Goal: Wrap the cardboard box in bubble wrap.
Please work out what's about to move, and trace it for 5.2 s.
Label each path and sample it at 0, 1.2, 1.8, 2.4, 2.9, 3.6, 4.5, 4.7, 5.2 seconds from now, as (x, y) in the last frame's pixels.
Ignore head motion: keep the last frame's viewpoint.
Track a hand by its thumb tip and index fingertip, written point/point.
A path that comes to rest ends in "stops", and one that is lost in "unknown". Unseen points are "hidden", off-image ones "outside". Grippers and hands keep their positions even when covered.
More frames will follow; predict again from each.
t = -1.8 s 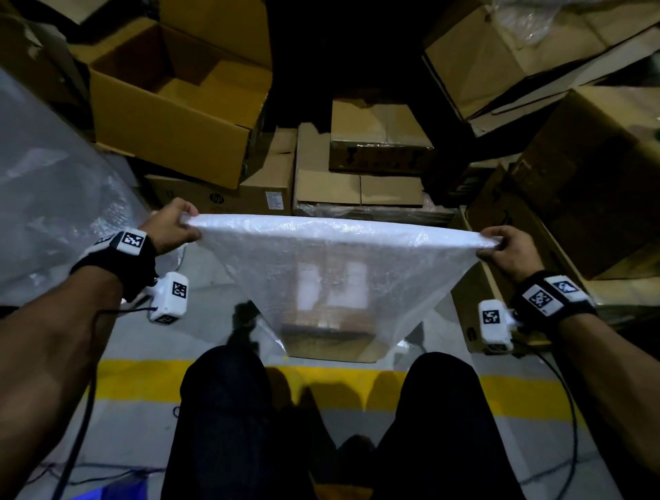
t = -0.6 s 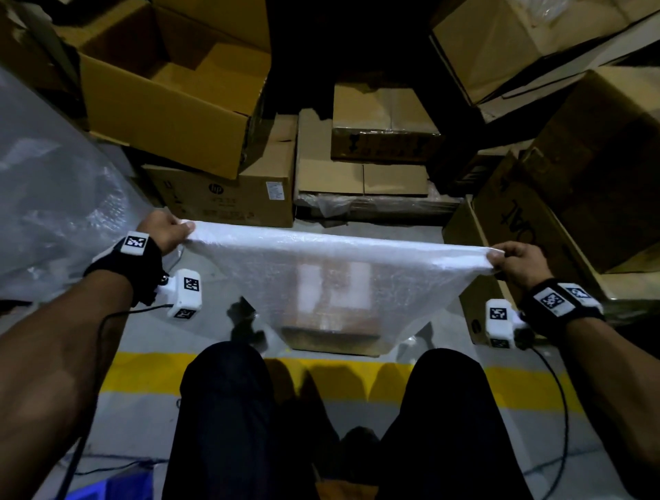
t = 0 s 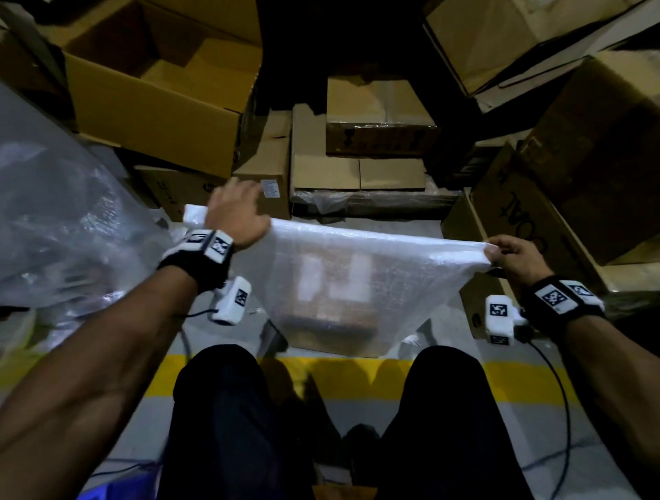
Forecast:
bubble wrap bag: (335, 268) (342, 267) (345, 270) (348, 271) (347, 273) (342, 276) (315, 274) (314, 274) (306, 275)
left hand: (268, 216)/(260, 182) (343, 236)/(328, 240) (338, 238)/(330, 246) (338, 240)/(329, 247) (336, 240)/(328, 247) (338, 243)/(326, 251) (211, 250)/(198, 252) (197, 251)/(188, 250) (171, 239)/(175, 229)
right hand: (487, 250)/(483, 244) (445, 230)/(437, 208) (374, 248)/(379, 246) (474, 250)/(474, 254) (474, 247)/(479, 249) (363, 248)/(366, 248) (358, 237)/(361, 240) (360, 237)/(361, 239) (367, 238)/(367, 241)

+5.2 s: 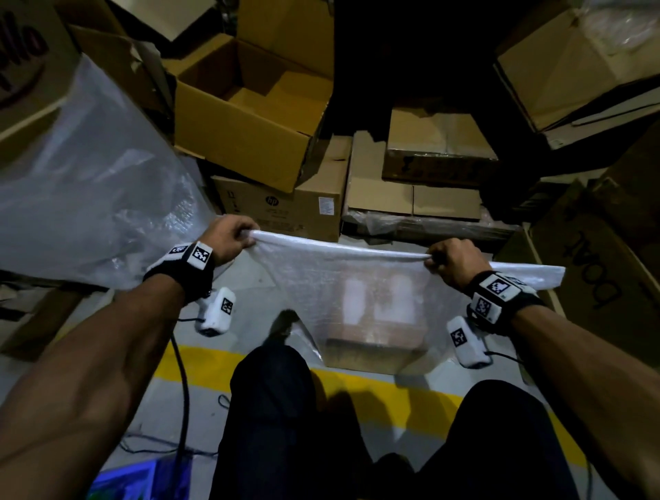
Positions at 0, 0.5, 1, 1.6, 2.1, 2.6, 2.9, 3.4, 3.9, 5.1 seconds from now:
bubble wrap bag: (366, 289) (375, 287) (380, 288) (384, 288) (386, 293) (384, 300) (383, 300) (388, 301) (395, 304) (397, 307)
left hand: (251, 241)/(255, 233) (250, 232)/(249, 230) (247, 232)/(242, 232) (249, 231)/(244, 227) (262, 254)/(259, 237) (257, 250)/(253, 255) (259, 251)/(256, 252) (270, 251)/(267, 249) (398, 286)/(391, 273) (391, 280)/(381, 285)
right hand: (429, 260)/(428, 263) (431, 264)/(432, 263) (534, 278)/(539, 280) (546, 273)/(556, 268) (532, 292)/(529, 279) (536, 293)/(533, 295) (537, 299)/(534, 298) (538, 301)/(531, 300) (539, 302)/(529, 300) (418, 292)/(416, 287)

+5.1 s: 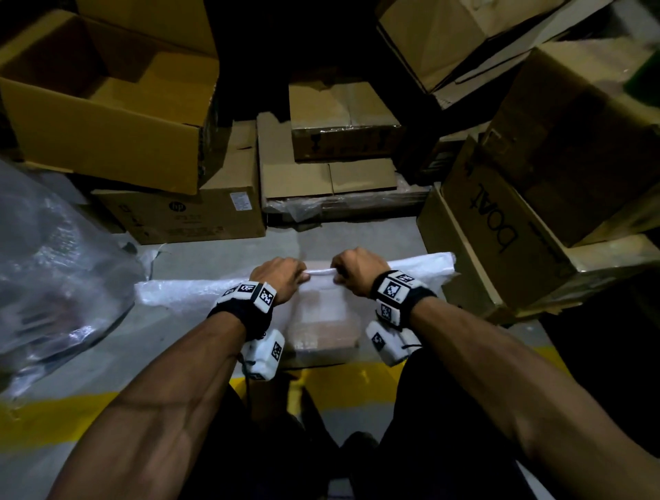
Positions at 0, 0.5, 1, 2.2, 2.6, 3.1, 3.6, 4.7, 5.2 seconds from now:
bubble wrap bag: (320, 300) (322, 297) (324, 298) (297, 302) (289, 304) (295, 293) (301, 286) (318, 290) (319, 292)
left hand: (308, 273)/(299, 281) (311, 271)/(303, 276) (311, 272)/(303, 279) (221, 282)/(215, 283) (192, 286)/(179, 287) (154, 282)/(158, 275) (158, 261)/(159, 254) (167, 263)/(170, 258) (169, 260)/(177, 260)
right hand: (337, 280)/(335, 274) (427, 274)/(427, 269) (435, 270)/(439, 270) (342, 270)/(340, 275) (343, 269)/(341, 273) (349, 248)/(346, 252) (359, 241)/(353, 241) (442, 254)/(444, 245) (448, 255)/(447, 244)

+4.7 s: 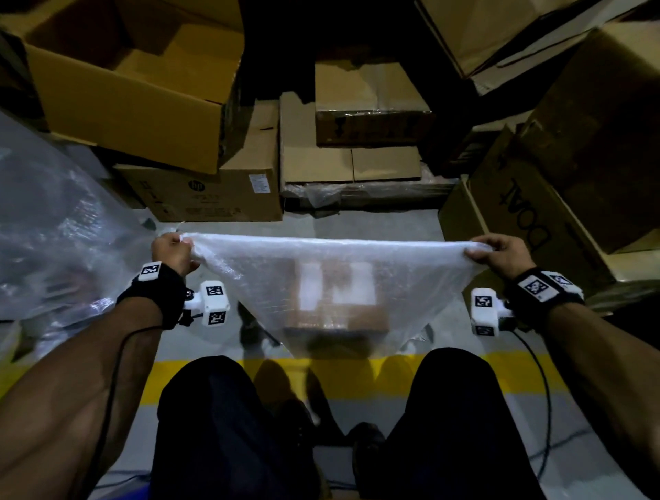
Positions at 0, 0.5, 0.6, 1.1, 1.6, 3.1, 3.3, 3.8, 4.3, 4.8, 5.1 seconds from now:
bubble wrap bag: (335, 280) (337, 283) (336, 281) (339, 286) (339, 292) (343, 301) (346, 302) (348, 302) stops
left hand: (185, 243)/(188, 238) (188, 240)/(195, 241) (187, 240)/(195, 243) (189, 243)/(193, 249) (198, 251)/(196, 246) (334, 290)/(328, 267) (343, 284)/(333, 276) (341, 281)/(337, 284) (334, 280)/(327, 283) stops
right hand: (469, 252)/(472, 243) (476, 254)/(475, 242) (485, 255)/(483, 237) (492, 252)/(490, 247) (488, 266)/(483, 253) (470, 279)/(475, 286) (468, 277)/(473, 283) (449, 279)/(441, 269) (378, 289)/(381, 288) (466, 292)/(467, 291) (477, 289)/(472, 288)

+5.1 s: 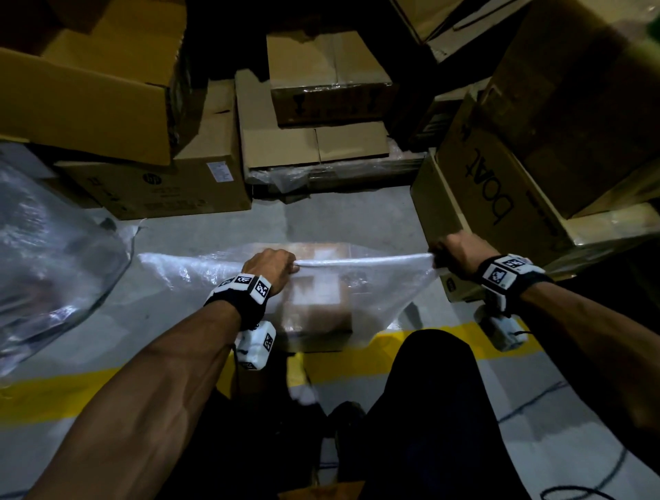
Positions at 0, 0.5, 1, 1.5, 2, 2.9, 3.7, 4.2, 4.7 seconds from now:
bubble wrap bag: (316, 286) (316, 286) (299, 283) (292, 285) (287, 279) (280, 273) (286, 281) (272, 276) (271, 295)
small cardboard box with white labels: (312, 296) (312, 296) (312, 296) (305, 297) (304, 293) (297, 303) (313, 290) (301, 297) (296, 321)
left hand: (297, 264)/(290, 270) (305, 266)/(296, 270) (252, 271)/(246, 268) (205, 262)/(203, 257) (194, 241)/(187, 235) (255, 256)/(252, 254) (256, 260)/(257, 254) (247, 251)/(249, 246) (247, 256)/(251, 250)
right hand: (440, 264)/(436, 264) (343, 275)/(344, 257) (333, 262)/(334, 266) (333, 267)/(335, 270) (336, 264)/(338, 266) (302, 290)/(303, 284) (276, 321)/(289, 322) (274, 314)/(282, 314) (290, 243)/(289, 246)

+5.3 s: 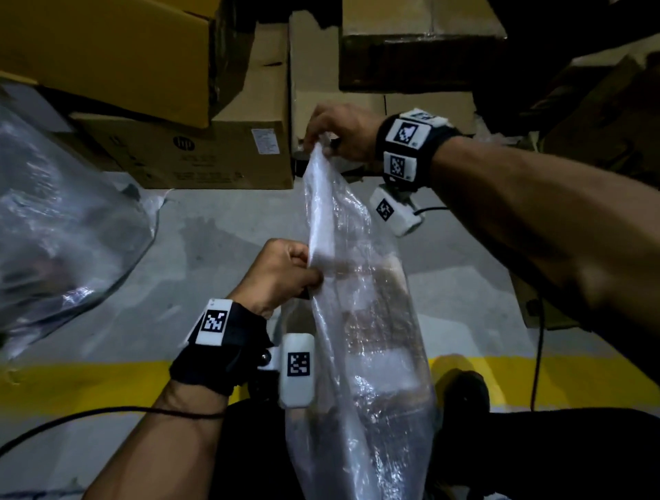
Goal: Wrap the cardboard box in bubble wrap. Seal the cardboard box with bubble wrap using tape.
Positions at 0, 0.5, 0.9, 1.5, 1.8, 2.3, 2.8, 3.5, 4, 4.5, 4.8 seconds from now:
bubble wrap bag: (345, 309) (355, 309) (357, 308) (349, 303) (349, 305) (350, 314) (345, 302) (354, 309) (354, 320) (381, 353) (384, 347)
left hand: (315, 281)/(323, 273) (329, 282)/(322, 287) (335, 276)/(322, 279) (325, 283)/(319, 283) (329, 280)/(308, 280) (338, 272)/(322, 274) (326, 158)/(325, 164) (319, 150)/(330, 143) (309, 158)/(311, 148) (361, 197)/(354, 184) (370, 214)/(359, 193)
right hand: (326, 148)/(308, 144) (335, 141)/(335, 144) (357, 139)/(356, 136) (352, 155)/(331, 140) (339, 157)/(332, 147) (335, 158)/(335, 149) (337, 162)/(339, 151) (340, 166)/(331, 153) (372, 187)/(349, 165) (549, 220)/(531, 192) outside

